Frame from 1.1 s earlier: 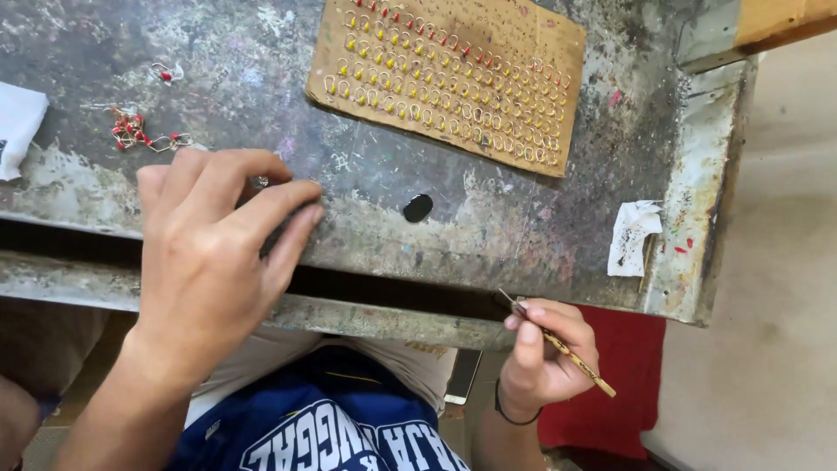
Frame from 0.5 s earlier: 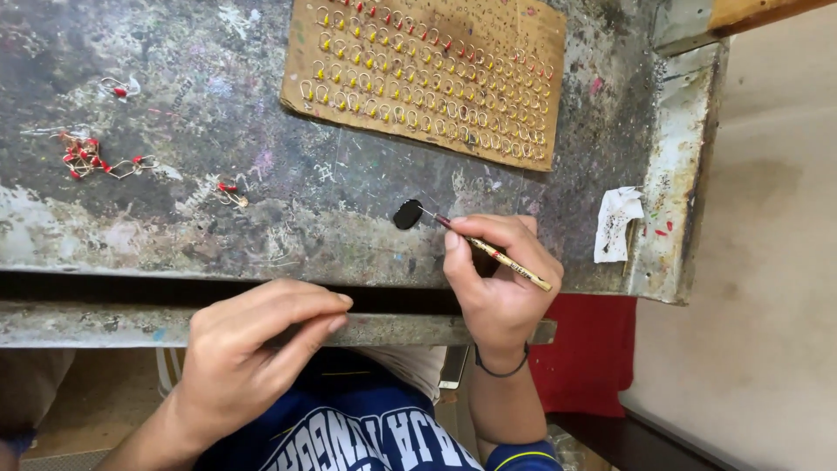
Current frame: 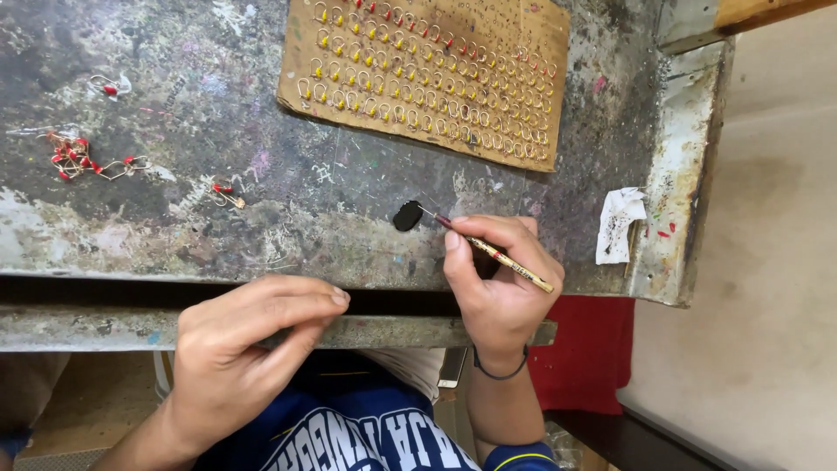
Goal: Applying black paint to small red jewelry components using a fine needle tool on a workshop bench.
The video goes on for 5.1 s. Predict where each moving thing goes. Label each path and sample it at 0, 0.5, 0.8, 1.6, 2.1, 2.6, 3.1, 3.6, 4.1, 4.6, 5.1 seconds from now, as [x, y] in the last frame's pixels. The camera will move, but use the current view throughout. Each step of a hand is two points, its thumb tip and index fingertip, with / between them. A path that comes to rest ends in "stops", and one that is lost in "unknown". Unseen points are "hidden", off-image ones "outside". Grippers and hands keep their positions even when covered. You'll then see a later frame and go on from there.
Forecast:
gold-handled needle tool: [487, 249] [434, 351] [421, 343] [415, 335] [414, 337] [412, 338] [487, 289] [481, 256] [429, 340] [414, 336] [414, 335]
left hand: [332, 310]/[344, 311] [325, 303]/[326, 311] [326, 301]/[324, 311] [331, 299]/[323, 309] [328, 299]/[323, 309] [324, 300]/[322, 308] [318, 299]/[321, 312] [320, 305]/[323, 313] stops
right hand: [455, 229]/[458, 227] [394, 332]/[411, 332] [373, 321]/[398, 325] [367, 314]/[388, 320] [365, 316]/[387, 319] [363, 318]/[385, 322] [445, 254]/[451, 258] [444, 229]/[447, 230] [383, 317]/[402, 318] [366, 319]/[385, 324] [364, 319]/[386, 322]

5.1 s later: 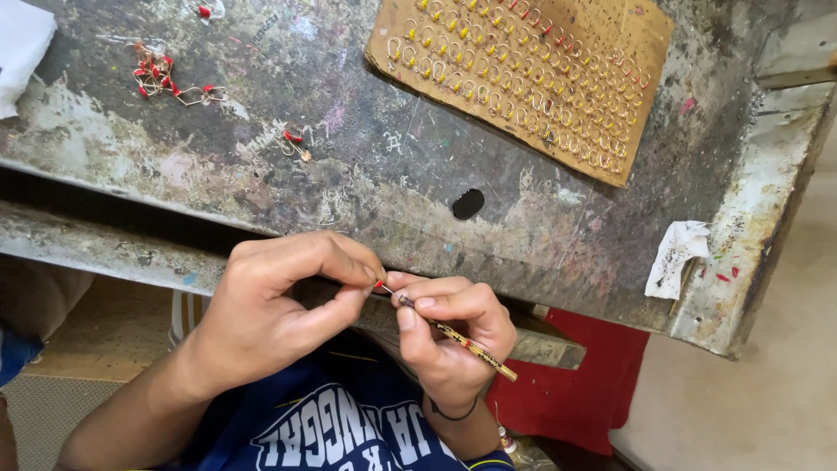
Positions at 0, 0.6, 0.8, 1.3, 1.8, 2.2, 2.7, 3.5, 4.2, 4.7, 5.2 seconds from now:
gold-handled needle tool: [451, 332] [451, 333] [451, 334] [450, 335] [447, 337] [489, 341] [543, 265] [436, 351] [431, 347] stops
small red jewelry hook: [379, 284] [378, 284] [378, 284] [379, 284] [378, 284] [373, 284] [368, 289] [363, 301] stops
left hand: [365, 285]/[361, 290] [365, 285]/[361, 290] [365, 285]/[361, 290] [367, 285]/[360, 290] [366, 286]/[359, 291] [360, 282]/[359, 288] [355, 286]/[354, 293] [347, 295]/[340, 299] stops
right hand: [402, 305]/[424, 313] [404, 305]/[423, 313] [403, 306]/[423, 311] [403, 308]/[423, 312] [399, 308]/[418, 312] [449, 303]/[465, 310] [509, 230]/[512, 230] [395, 329]/[419, 332] stops

